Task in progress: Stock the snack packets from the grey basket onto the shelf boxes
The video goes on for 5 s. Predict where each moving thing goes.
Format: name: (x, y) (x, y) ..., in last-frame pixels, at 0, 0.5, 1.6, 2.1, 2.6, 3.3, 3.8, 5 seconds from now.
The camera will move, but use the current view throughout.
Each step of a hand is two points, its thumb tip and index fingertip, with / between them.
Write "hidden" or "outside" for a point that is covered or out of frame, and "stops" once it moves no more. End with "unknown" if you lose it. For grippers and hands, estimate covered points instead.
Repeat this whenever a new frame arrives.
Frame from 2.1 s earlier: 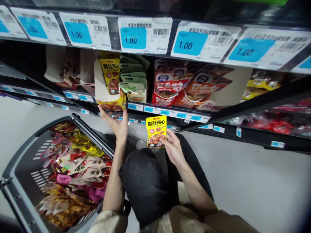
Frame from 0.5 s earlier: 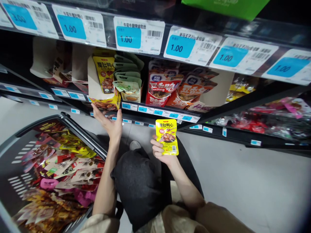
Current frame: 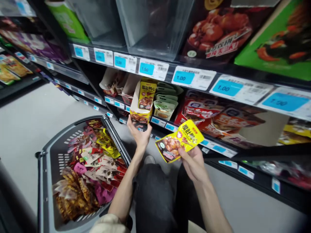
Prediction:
yellow snack packet: (180, 141) (153, 87) (147, 96) (149, 95) (152, 93) stops
yellow snack packet: hidden hidden hidden hidden hidden (99, 143) (98, 150) (102, 174)
right hand: (178, 148)/(180, 143) (147, 95)/(151, 88) (141, 90)/(137, 83) (140, 98)/(140, 87) (103, 146)/(102, 147) (104, 141)/(100, 144) (96, 140)/(101, 129) (95, 177)/(83, 161)

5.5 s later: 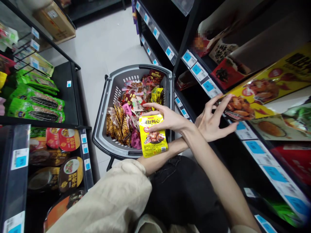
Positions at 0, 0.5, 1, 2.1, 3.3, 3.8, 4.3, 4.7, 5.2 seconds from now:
yellow snack packet: (153, 135) (160, 132) (150, 132) (149, 118) (302, 74) (281, 87) (264, 82) (262, 82) (271, 82)
left hand: (238, 120)/(229, 92) (239, 120)/(231, 92) (238, 121)/(231, 93) (238, 120)/(232, 92) (232, 120)/(230, 91) (230, 119)/(230, 90) (231, 119)/(229, 90) (231, 119)/(231, 90) (233, 121)/(230, 91)
right hand: (149, 133)/(142, 108) (154, 123)/(150, 113) (147, 133)/(145, 129) (154, 109)/(154, 108) unknown

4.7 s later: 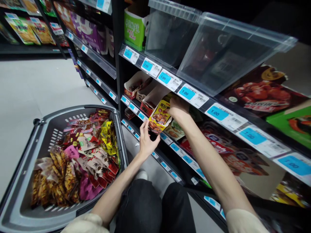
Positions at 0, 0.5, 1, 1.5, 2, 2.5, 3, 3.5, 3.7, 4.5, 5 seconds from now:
yellow snack packet: hidden hidden hidden (107, 142) (145, 145) (164, 152) (159, 155) (152, 161) (156, 160) stops
right hand: (171, 107)/(170, 103) (165, 109)/(170, 105) (115, 142)/(112, 134) (107, 143)/(106, 140) (148, 147)/(158, 141) (166, 160)/(167, 155) (155, 162)/(155, 158) (146, 170)/(151, 160) (157, 161)/(155, 157) (161, 161)/(155, 159) (159, 164)/(157, 159)

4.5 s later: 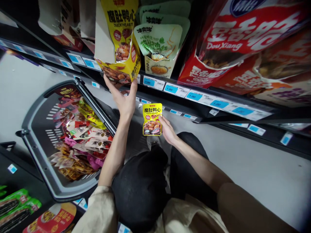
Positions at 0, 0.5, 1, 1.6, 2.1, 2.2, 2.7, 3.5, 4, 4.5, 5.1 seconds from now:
yellow snack packet: (152, 119) (154, 118) (153, 120) (171, 123) (171, 123) (171, 123) (166, 130) outside (107, 42) (102, 41) (118, 48)
yellow cardboard display box: (118, 55) (118, 57) (117, 57) (117, 58) (117, 59) (116, 59) (126, 62) (122, 64) (122, 69) stops
left hand: (135, 80)/(101, 68) (136, 81)/(102, 68) (135, 80)/(101, 69) (137, 80)/(101, 69) (136, 80)/(102, 71) (137, 79)/(102, 70) (138, 81)/(103, 70) (139, 82)/(105, 70) (140, 82)/(105, 71) stops
right hand: (159, 116)/(154, 115) (157, 119)/(154, 114) (155, 121)/(154, 118) (163, 120)/(161, 122) (162, 117)/(160, 122) (162, 118)/(159, 122) (159, 121)/(162, 122) (100, 14)/(115, 3) (111, 28)/outside (105, 23)/(87, 1) (114, 44)/(117, 46)

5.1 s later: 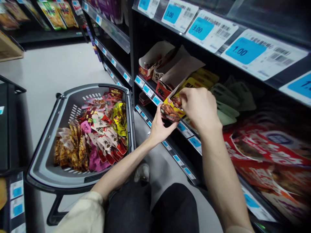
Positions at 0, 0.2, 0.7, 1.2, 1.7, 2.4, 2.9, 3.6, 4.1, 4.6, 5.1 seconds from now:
yellow snack packet: hidden hidden hidden hidden hidden (118, 128) (110, 126) (160, 183) (183, 184) (194, 181) (232, 208)
yellow cardboard display box: (173, 108) (171, 109) (173, 110) (175, 108) (174, 107) (175, 107) (176, 106) (169, 106) (168, 104) (165, 105) (164, 104)
left hand: (178, 123)/(160, 103) (178, 123)/(160, 103) (179, 123)/(162, 103) (178, 122)/(162, 103) (178, 123)/(161, 101) (178, 123)/(161, 102) (178, 124)/(160, 104) (175, 121)/(158, 106) (174, 123)/(153, 105) (174, 122)/(154, 103) (175, 124)/(154, 103)
right hand: (182, 97)/(180, 97) (181, 100)/(180, 99) (172, 95)/(177, 97) (121, 122)/(120, 119) (120, 138)/(119, 139) (120, 127)/(115, 129) (124, 116)/(131, 112) (160, 192)/(160, 179) (179, 189)/(181, 178) (201, 180)/(189, 171) (246, 205)/(225, 189)

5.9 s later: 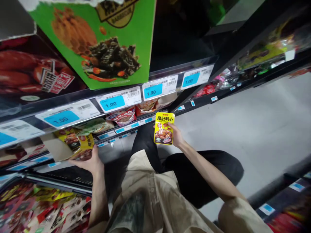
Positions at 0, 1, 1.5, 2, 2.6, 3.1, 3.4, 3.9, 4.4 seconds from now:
yellow snack packet: (164, 128) (163, 125) (179, 126) (181, 126) (166, 133) (154, 139) (95, 156) (61, 147) (65, 142)
yellow cardboard display box: (69, 146) (65, 145) (65, 144) (63, 145) (66, 145) (79, 144) (79, 144) (86, 147) (83, 146)
left hand: (95, 145)/(65, 155) (97, 142)/(62, 150) (94, 145)/(64, 153) (92, 148)/(66, 152) (94, 144)/(65, 156) (97, 144)/(77, 151) stops
right hand: (165, 122)/(159, 124) (165, 120)/(164, 120) (170, 122)/(163, 116) (170, 124)/(163, 117) (163, 122)/(162, 123) (156, 136)/(160, 131) (106, 156)/(105, 156) (63, 142)/(58, 137) (66, 134)/(55, 131)

